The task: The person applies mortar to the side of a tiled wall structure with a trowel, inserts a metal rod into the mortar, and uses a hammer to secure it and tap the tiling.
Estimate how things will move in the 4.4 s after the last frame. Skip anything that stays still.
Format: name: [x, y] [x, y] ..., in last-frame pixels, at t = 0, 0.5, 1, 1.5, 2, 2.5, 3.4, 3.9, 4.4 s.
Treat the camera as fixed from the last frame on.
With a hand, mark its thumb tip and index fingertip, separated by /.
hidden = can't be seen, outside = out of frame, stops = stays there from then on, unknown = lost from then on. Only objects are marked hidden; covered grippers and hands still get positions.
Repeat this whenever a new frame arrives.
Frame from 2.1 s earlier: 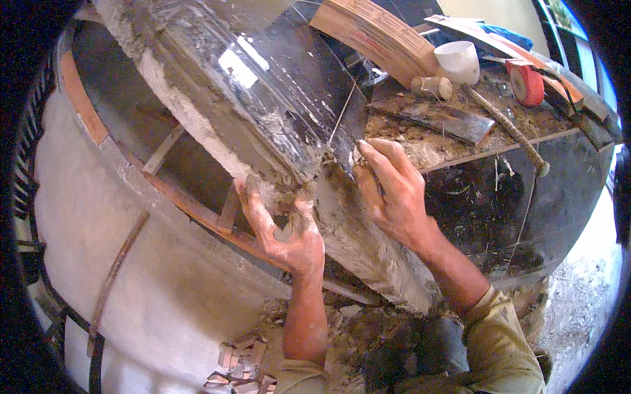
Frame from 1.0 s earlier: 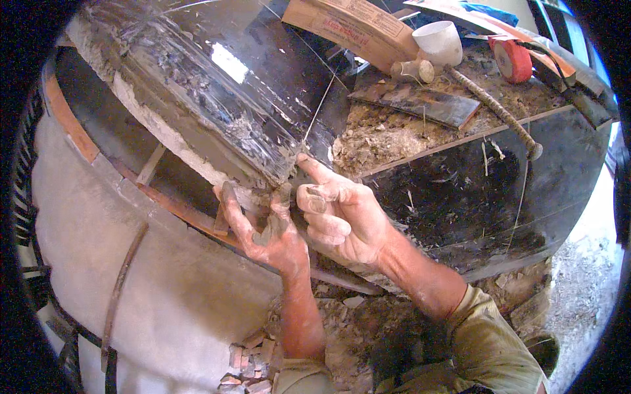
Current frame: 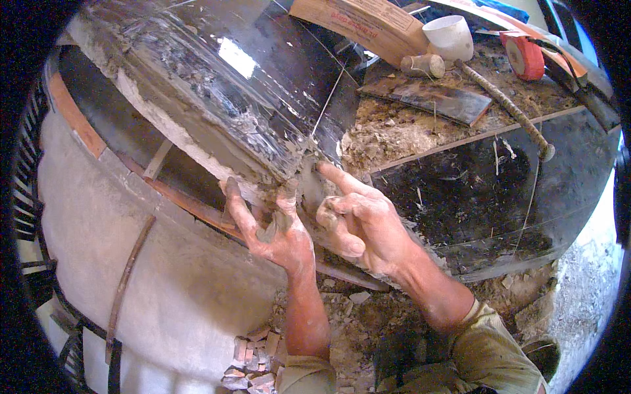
left hand: [285, 189]/[235, 183] [287, 187]/[235, 182] [298, 188]/[240, 181] [296, 187]/[236, 183] [288, 193]/[236, 183] [288, 190]/[233, 185] [300, 184]/[230, 188] [303, 180]/[234, 183] [305, 180]/[234, 184]
right hand: [339, 200]/[327, 172] [328, 186]/[315, 158] [343, 177]/[317, 152] [355, 191]/[326, 165] [315, 212]/[300, 176] [343, 207]/[315, 172] [318, 176]/[261, 162] [318, 161]/[270, 166] [331, 167]/[284, 172]

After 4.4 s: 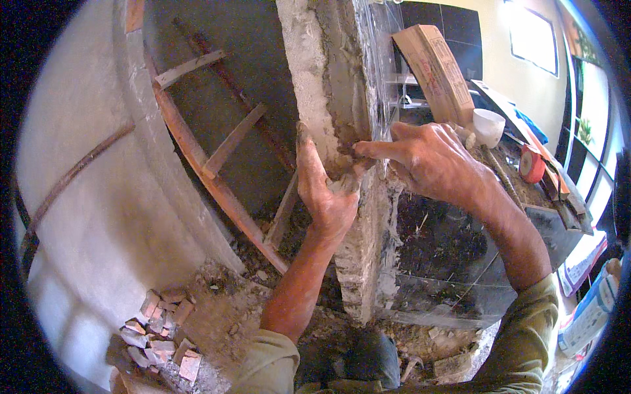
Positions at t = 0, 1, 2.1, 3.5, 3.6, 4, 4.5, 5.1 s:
left hand: [363, 165]/[306, 132] [344, 161]/[294, 132] [343, 163]/[297, 132] [344, 164]/[287, 134] [345, 165]/[287, 134] [337, 168]/[299, 136] [326, 167]/[290, 138] [310, 142]/[272, 113]
right hand: [401, 165]/[366, 149] [407, 176]/[388, 169] [409, 161]/[406, 168] [393, 189]/[373, 163] [382, 198]/[366, 169] [368, 202]/[356, 170] [365, 178]/[356, 156] [393, 164]/[384, 146]

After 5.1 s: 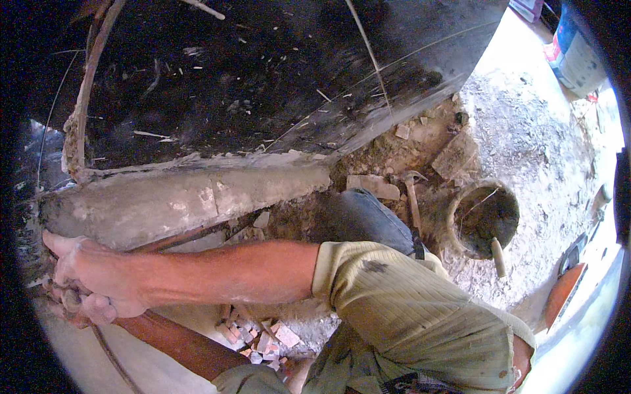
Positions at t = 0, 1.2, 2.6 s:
left hand: [64, 249]/[51, 272] [63, 252]/[51, 287] [72, 231]/[55, 273]
right hand: [46, 268]/[37, 262] [81, 258]/[61, 248] [75, 230]/[67, 187]

